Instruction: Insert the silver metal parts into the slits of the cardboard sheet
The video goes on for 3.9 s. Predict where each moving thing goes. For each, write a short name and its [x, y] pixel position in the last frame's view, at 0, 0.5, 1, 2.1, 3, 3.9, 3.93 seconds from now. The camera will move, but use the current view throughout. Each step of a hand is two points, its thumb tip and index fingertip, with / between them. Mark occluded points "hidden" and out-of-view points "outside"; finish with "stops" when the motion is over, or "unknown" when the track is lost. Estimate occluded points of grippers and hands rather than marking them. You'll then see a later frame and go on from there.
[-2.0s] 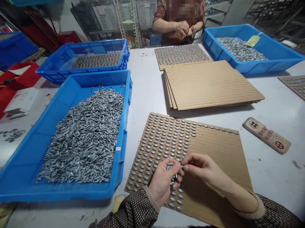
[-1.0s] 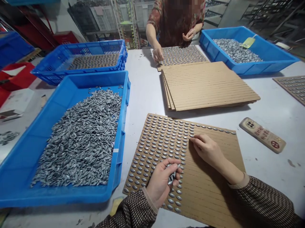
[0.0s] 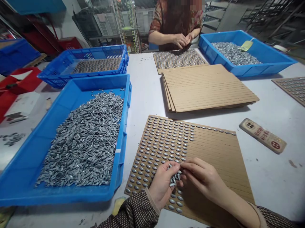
oval silver metal part: [181, 166] [191, 148] [191, 143] [190, 142] hidden hidden hidden
oval silver metal part: hidden hidden hidden [178, 166] [191, 146] stops
right hand: [187, 172]/[179, 167] [196, 152]/[191, 150] [195, 146]/[189, 144] [185, 174]/[178, 166] [195, 149]/[190, 147] [185, 176]/[184, 174] [186, 175]/[184, 174]

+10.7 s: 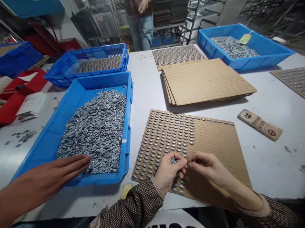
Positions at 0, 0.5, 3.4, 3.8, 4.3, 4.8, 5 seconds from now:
handful of silver metal parts: [175, 162] [174, 164] [176, 169] [176, 169] [175, 166] [178, 170] [180, 169]
oval silver metal part: [188, 163] [190, 146] hidden hidden hidden hidden hidden
left hand: [188, 160]/[183, 162] [177, 154]/[178, 151] [180, 158]/[183, 156] [183, 159]/[185, 156] [186, 160]/[182, 159] [184, 160]/[185, 160] [183, 162]/[187, 158]
right hand: [189, 163]/[187, 166] [197, 151]/[189, 148] [199, 157]/[197, 154] [194, 153]/[190, 153] [194, 157]/[190, 154] [193, 167]/[185, 160] [193, 166]/[185, 159]

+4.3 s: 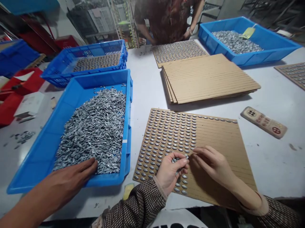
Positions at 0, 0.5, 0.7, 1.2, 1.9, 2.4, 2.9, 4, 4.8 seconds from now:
oval silver metal part: hidden [188, 158] [189, 156] [198, 155] [192, 152] hidden hidden hidden hidden
oval silver metal part: hidden hidden hidden hidden hidden hidden [198, 162] [195, 159] [193, 156]
left hand: [189, 160]/[184, 158] [186, 160]/[188, 159] [185, 162]/[189, 157] [179, 154]/[180, 154] [179, 151]/[178, 150] [180, 151]/[177, 152] [184, 156]/[181, 156] [192, 165]/[187, 165] [186, 158]/[183, 157]
right hand: [197, 156]/[192, 153] [195, 166]/[187, 160] [196, 165]/[187, 158] [202, 160]/[199, 157] [198, 154]/[192, 153] [194, 170]/[186, 168] [202, 163]/[200, 163] [202, 165]/[198, 161] [198, 160]/[193, 158]

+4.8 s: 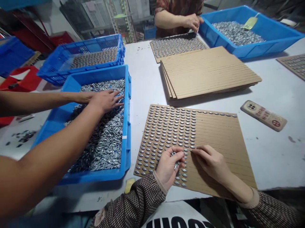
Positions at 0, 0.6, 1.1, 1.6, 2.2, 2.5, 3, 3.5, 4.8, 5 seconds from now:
handful of silver metal parts: [175, 161] [176, 160] [177, 159] [172, 156] [176, 160] [176, 160] [173, 158] [175, 160] [170, 156] [173, 156]
left hand: [185, 153]/[182, 151] [186, 154]/[184, 152] [193, 160]/[188, 157] [173, 146]/[174, 144] [189, 155]/[187, 155] [178, 146]/[182, 145] [177, 147]/[178, 147] [187, 155]/[185, 152] [170, 143]/[175, 145] [175, 148]/[177, 144]
right hand: [197, 154]/[192, 153] [194, 152]/[192, 154] [198, 164]/[191, 163] [197, 159]/[190, 157] [196, 165]/[190, 159] [201, 162]/[195, 158] [197, 163]/[190, 160] [198, 164]/[192, 159] [195, 165]/[190, 165] [195, 166]/[191, 166]

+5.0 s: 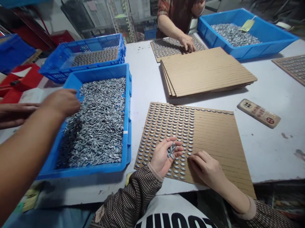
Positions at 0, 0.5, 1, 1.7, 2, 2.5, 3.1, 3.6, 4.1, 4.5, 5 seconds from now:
handful of silver metal parts: [172, 150] [174, 153] [177, 159] [166, 158] [168, 160] [167, 162] [173, 165] [172, 165] [172, 166] [175, 170] [178, 173]
oval silver metal part: hidden hidden [187, 151] [195, 161] [188, 163] [189, 161] hidden hidden hidden hidden hidden
left hand: [174, 142]/[175, 139] [182, 146]/[180, 146] [187, 150]/[184, 153] [168, 149]/[173, 146] [172, 152]/[174, 146] [178, 158]/[176, 155] [186, 168]/[182, 162] [178, 156]/[178, 156] [186, 168]/[183, 165] [190, 174]/[184, 169] [192, 176]/[188, 171]
right hand: [193, 160]/[189, 160] [195, 160]/[191, 156] [189, 154]/[187, 149] [201, 168]/[197, 163] [195, 167]/[188, 165] [194, 166]/[188, 165] [189, 168]/[186, 168] [196, 172]/[187, 169] [195, 173]/[190, 167] [194, 176]/[186, 172] [198, 183]/[189, 177]

